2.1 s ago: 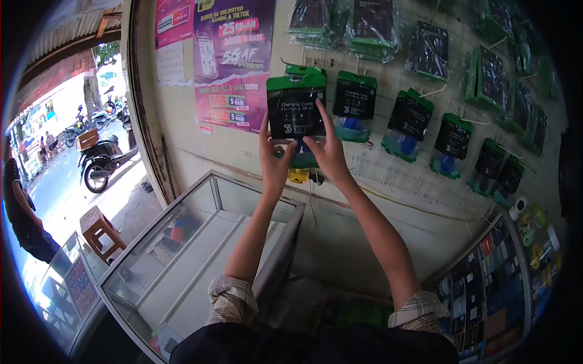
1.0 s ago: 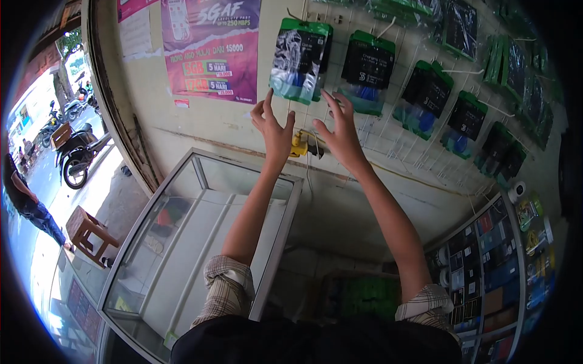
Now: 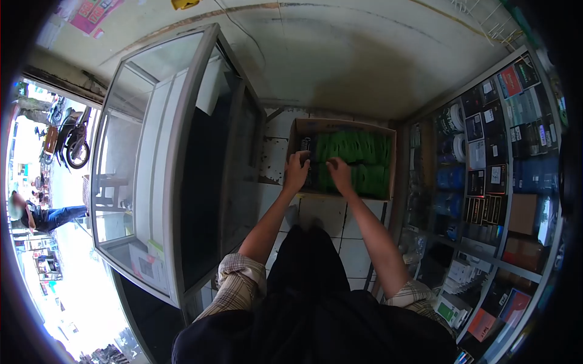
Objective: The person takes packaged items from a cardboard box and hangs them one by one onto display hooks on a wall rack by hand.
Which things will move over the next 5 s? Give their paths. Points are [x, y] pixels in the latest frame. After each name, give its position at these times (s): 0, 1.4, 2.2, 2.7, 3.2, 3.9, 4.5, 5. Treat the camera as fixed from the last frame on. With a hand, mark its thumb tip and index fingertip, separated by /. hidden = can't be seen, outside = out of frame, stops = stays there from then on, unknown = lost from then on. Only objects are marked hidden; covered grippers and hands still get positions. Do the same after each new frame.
green and navy Country Music package: hidden [245, 51] outside outside outside outside outside outside
left hand: [307, 160]/[307, 151] [225, 59]/[198, 40] outside outside outside outside [275, 71]/[277, 61] [314, 160]/[308, 149]
right hand: [327, 162]/[329, 157] [238, 14]/[240, 1] outside outside outside outside [314, 77]/[311, 68] [322, 155]/[327, 154]

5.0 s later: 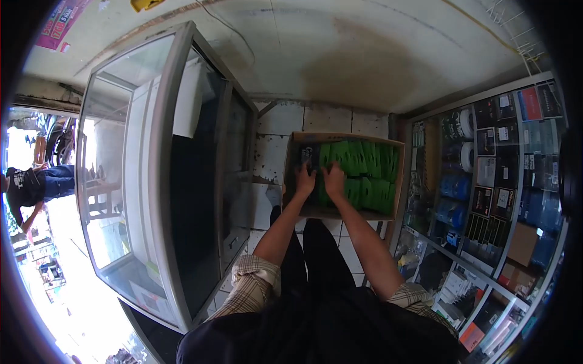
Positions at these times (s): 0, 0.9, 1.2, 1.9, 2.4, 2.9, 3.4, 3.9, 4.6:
green and navy Country Music package: hidden [284, 74] outside outside outside outside stops
green and navy Country Music package: hidden hidden hidden hidden hidden hidden hidden [318, 155] [196, 5]
left hand: [314, 171]/[308, 158] [262, 74]/[218, 45] outside outside outside [235, 29]/[217, 4] [320, 162]/[320, 146] [319, 163]/[309, 139] [142, 12]/outside
right hand: [323, 168]/[329, 165] [317, 63]/[331, 23] outside outside outside [282, 18]/outside [331, 165]/[334, 161] [327, 163]/[329, 160] outside

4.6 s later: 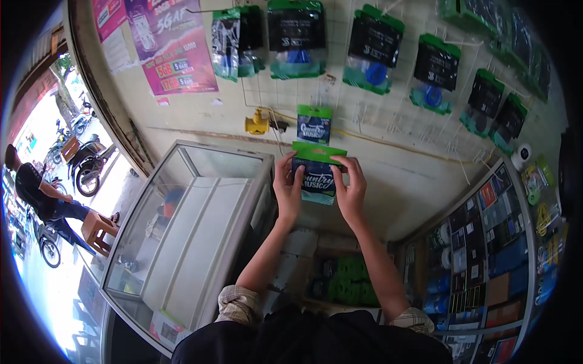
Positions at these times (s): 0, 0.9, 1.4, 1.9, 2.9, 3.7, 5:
green and navy Country Music package: [318, 173] [314, 130] [313, 125] [313, 125] [313, 125] [313, 125] hidden
green and navy Country Music package: hidden hidden hidden hidden [329, 210] [310, 141] [313, 125]
left hand: [302, 167]/[292, 151] [310, 141]/[300, 119] [327, 218]/[327, 208] [337, 267]/[341, 256] [319, 201]/[315, 194] [302, 151]/[293, 127] [337, 268]/[344, 256]
right hand: [333, 167]/[335, 155] [319, 136]/[322, 116] [352, 229]/[353, 222] [345, 274]/[349, 269] [338, 212]/[355, 195] [316, 140]/[324, 123] [342, 272]/[347, 268]

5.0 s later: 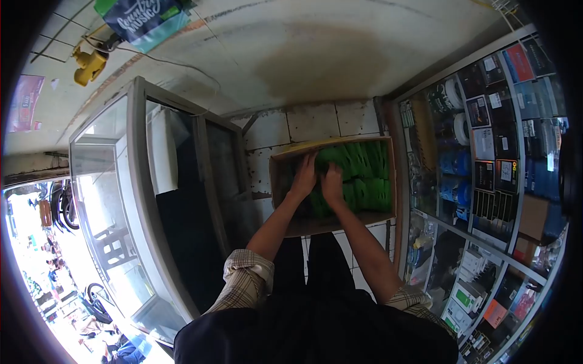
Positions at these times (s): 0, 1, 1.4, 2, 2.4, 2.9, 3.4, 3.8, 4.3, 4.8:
green and navy Country Music package: hidden [138, 123] [85, 70] [143, 7] [138, 10] [138, 10] [138, 10] [138, 10] [138, 10] hidden
green and navy Country Music package: hidden hidden hidden hidden hidden hidden [312, 184] [146, 183] [57, 90] [127, 12]
left hand: [313, 170]/[316, 150] [136, 144]/[99, 126] [66, 100]/[44, 85] [151, 49]/[120, 27] [276, 139]/[271, 122] [312, 173]/[303, 153] [306, 180]/[295, 171] [164, 164]/[114, 141] [94, 86]/[57, 76] [173, 57]/[134, 38]
right hand: [322, 173]/[327, 164] [82, 101]/[68, 27] unknown

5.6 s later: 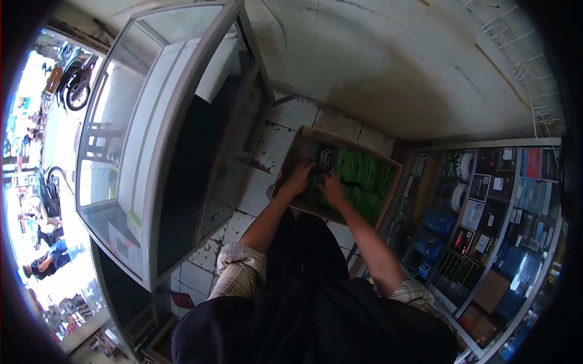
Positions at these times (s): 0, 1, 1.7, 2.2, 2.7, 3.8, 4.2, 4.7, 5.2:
green and navy Country Music package: hidden [487, 72] outside outside outside outside outside hidden hidden
left hand: [308, 178]/[314, 164] [409, 8]/outside outside [348, 44]/[351, 23] [311, 182]/[316, 170] outside outside [355, 12]/outside [330, 153]/[335, 134]
right hand: [318, 183]/[321, 175] [466, 63]/[497, 48] outside [367, 56]/[376, 32] [321, 187]/[323, 173] [422, 43]/[472, 17] outside [385, 14]/outside [343, 159]/[343, 145]

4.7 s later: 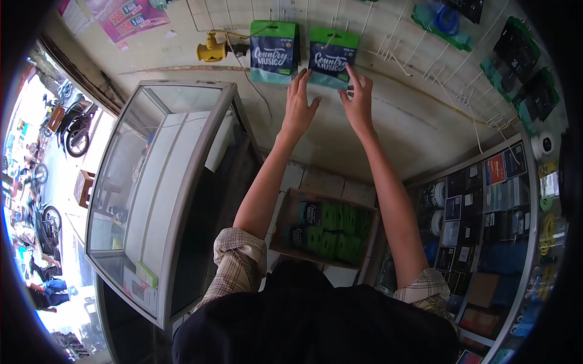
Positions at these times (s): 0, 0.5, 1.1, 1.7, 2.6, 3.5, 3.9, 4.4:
green and navy Country Music package: [332, 58] [336, 47] [336, 47] [336, 47] [336, 47] hidden hidden hidden
green and navy Country Music package: hidden hidden hidden [326, 186] [325, 75] [339, 85] stops
left hand: [317, 98]/[311, 70] [312, 207]/[315, 191] [304, 236]/[307, 229] [308, 171]/[306, 165] [311, 78]/[302, 49] [311, 217]/[315, 208] [307, 237]/[311, 226] [314, 218]/[313, 210]
right hand: [340, 93]/[347, 66] [323, 211]/[322, 200] [315, 238]/[315, 228] [338, 182]/[349, 160] [339, 69]/[344, 47] [319, 230]/[317, 218] [316, 239]/[319, 226] [324, 219]/[328, 211]

